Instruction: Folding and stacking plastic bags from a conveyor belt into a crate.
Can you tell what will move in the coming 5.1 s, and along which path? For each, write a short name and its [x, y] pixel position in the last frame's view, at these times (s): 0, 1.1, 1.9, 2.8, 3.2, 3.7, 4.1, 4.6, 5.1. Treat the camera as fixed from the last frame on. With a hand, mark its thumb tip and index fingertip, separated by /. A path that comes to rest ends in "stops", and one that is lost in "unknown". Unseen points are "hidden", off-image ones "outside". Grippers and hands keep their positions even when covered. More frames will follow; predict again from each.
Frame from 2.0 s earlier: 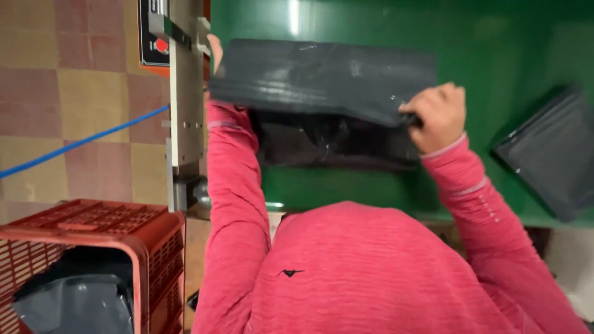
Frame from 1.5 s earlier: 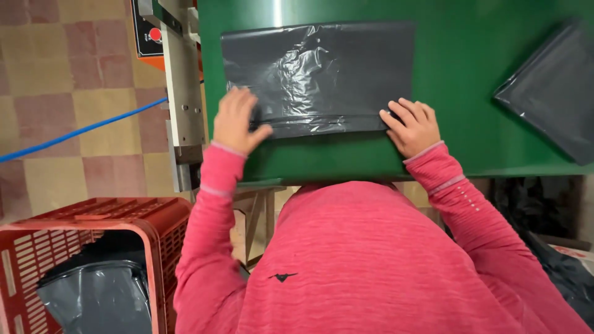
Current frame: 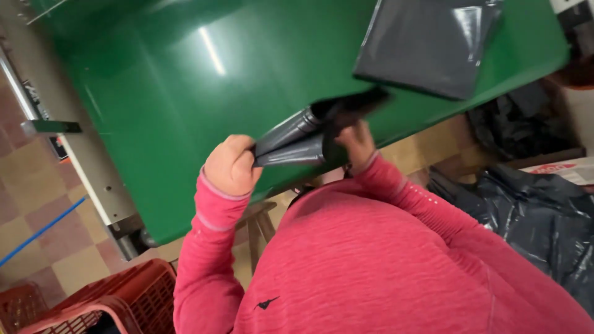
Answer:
stack of black plastic bags: [316, 130] [431, 20] [400, 63] outside outside stops
stack of black plastic bags: [427, 42] hidden [404, 82] hidden hidden hidden hidden hidden hidden
stack of black plastic bags: hidden hidden [171, 150] [171, 150] [171, 150] [171, 150] [171, 150] [240, 277] [160, 200]
stack of black plastic bags: hidden hidden outside outside outside outside outside [415, 114] [366, 29]
left hand: [263, 150]/[254, 151] [400, 25]/[375, 1] [376, 90]/[366, 71] outside [227, 316]/[224, 316] [252, 222]/[252, 219] [220, 225]/[235, 210] [237, 333]/[235, 316] [145, 204]/[158, 197]
right hand: [346, 139]/[346, 138] [446, 56]/[465, 24] [426, 65]/[408, 6] outside [192, 306]/[194, 307] [380, 150]/[369, 155] [411, 137]/[395, 141] [486, 181]/[484, 160] [372, 118]/[307, 101]

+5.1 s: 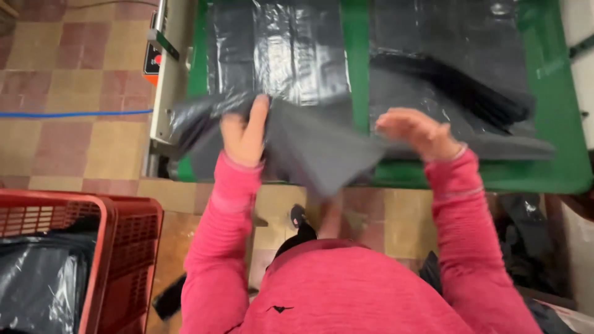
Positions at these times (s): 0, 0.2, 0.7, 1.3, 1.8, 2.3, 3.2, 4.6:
stack of black plastic bags: [277, 97] [288, 77] [268, 69] [262, 48] [274, 60] [277, 99] [276, 93] [298, 122]
stack of black plastic bags: [450, 83] [452, 90] [452, 90] [452, 90] [452, 90] [452, 90] [452, 90] [431, 88]
left hand: [261, 96]/[266, 101] [261, 28]/[248, 8] [218, 137]/[212, 145] [294, 86]/[281, 60] [284, 70]/[284, 58] [207, 83]/[211, 93] [239, 154]/[234, 142] [395, 61]/[406, 28]
right hand: [454, 121]/[397, 100] [344, 119]/[345, 117] [340, 118]/[350, 116] [331, 32]/[343, 10] [317, 14]/[319, 4] [335, 121]/[327, 120] [281, 122]/[288, 101] [481, 120]/[503, 79]

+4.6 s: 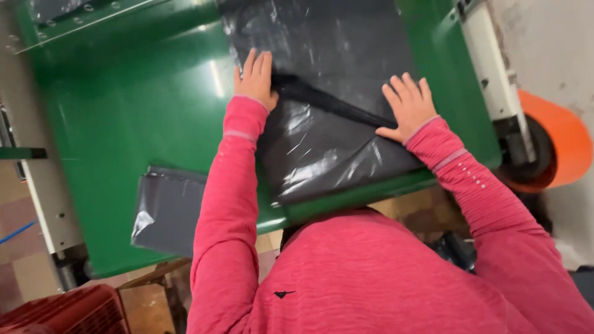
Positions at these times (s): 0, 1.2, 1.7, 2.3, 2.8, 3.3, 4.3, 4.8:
stack of black plastic bags: [329, 97] [325, 76] [320, 74] [315, 73] [327, 99] [329, 112] [377, 111] [352, 158]
left hand: [272, 95]/[268, 58] [280, 168]/[279, 170] [275, 167]/[268, 172] [304, 128]/[292, 116] [216, 86]/[262, 81] [296, 174]/[279, 152] [336, 107]/[319, 111] [299, 195]/[287, 187]
right hand: [378, 133]/[386, 85] outside unknown

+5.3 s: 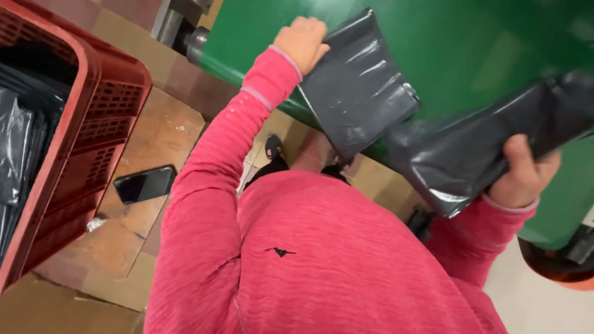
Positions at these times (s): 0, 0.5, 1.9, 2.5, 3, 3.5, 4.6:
stack of black plastic bags: [357, 83] [370, 81] hidden hidden hidden hidden hidden
stack of black plastic bags: [487, 139] [361, 87] [64, 130] outside stops
stack of black plastic bags: hidden hidden hidden [380, 1] [345, 85] [492, 176] [438, 24]
stack of black plastic bags: hidden hidden hidden [510, 101] [498, 193] [529, 163] [537, 111]
left hand: [330, 49]/[319, 39] [325, 28]/[322, 35] [122, 246]/[128, 246] [269, 160]/[268, 152] [276, 135]/[287, 135] [327, 208]/[332, 200] [282, 55]/[260, 53]
right hand: [511, 137]/[528, 113] [400, 110]/[408, 99] [88, 76]/[77, 62] [281, 188]/[268, 190] [461, 236]/[450, 215] outside [419, 102]/[413, 108]

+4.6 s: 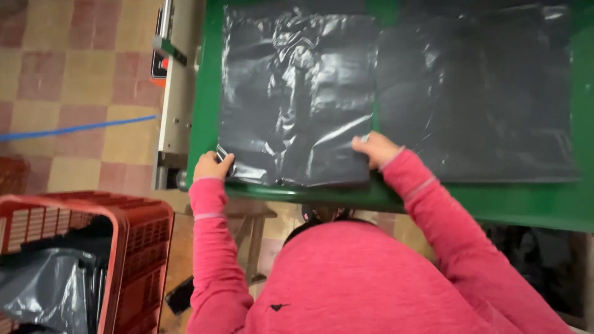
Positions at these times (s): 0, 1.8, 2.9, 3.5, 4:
stack of black plastic bags: [297, 100] [278, 117] [298, 133] [321, 144] [286, 155]
stack of black plastic bags: [475, 95] [475, 95] [475, 95] [475, 95] [459, 114]
left hand: [232, 157]/[220, 161] [214, 80]/[198, 88] [257, 185]/[251, 183] [277, 137]/[272, 138] [360, 150]/[345, 145]
right hand: [351, 143]/[352, 149] [336, 123]/[326, 127] [264, 192]/[266, 162] [350, 165]/[347, 183] [558, 147]/outside

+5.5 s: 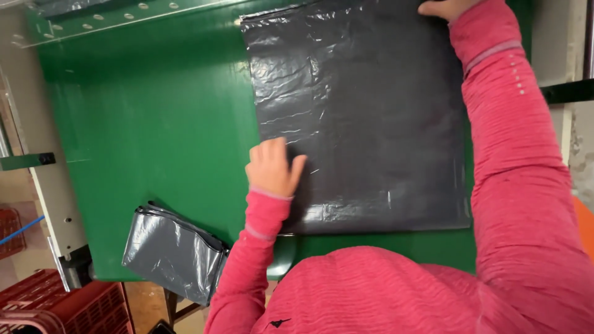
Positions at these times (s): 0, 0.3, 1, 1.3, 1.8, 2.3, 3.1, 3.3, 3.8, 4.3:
stack of black plastic bags: [175, 252] [175, 252] [175, 252] [175, 252] [175, 252] [175, 252] [175, 240] [178, 237] [164, 257] [148, 278]
stack of black plastic bags: [357, 116] [358, 116] [356, 157] [357, 164] [380, 208] [415, 191] [200, 228] [202, 225] [193, 230] [183, 247]
left hand: [305, 157]/[283, 143] [374, 131]/[367, 113] [258, 126]/[259, 119] [301, 235]/[299, 216] [355, 215]/[354, 218] [372, 178]/[349, 165] [126, 236]/[120, 234] [137, 225]/[131, 223] [163, 226]/[134, 216] [124, 295]/[95, 287]

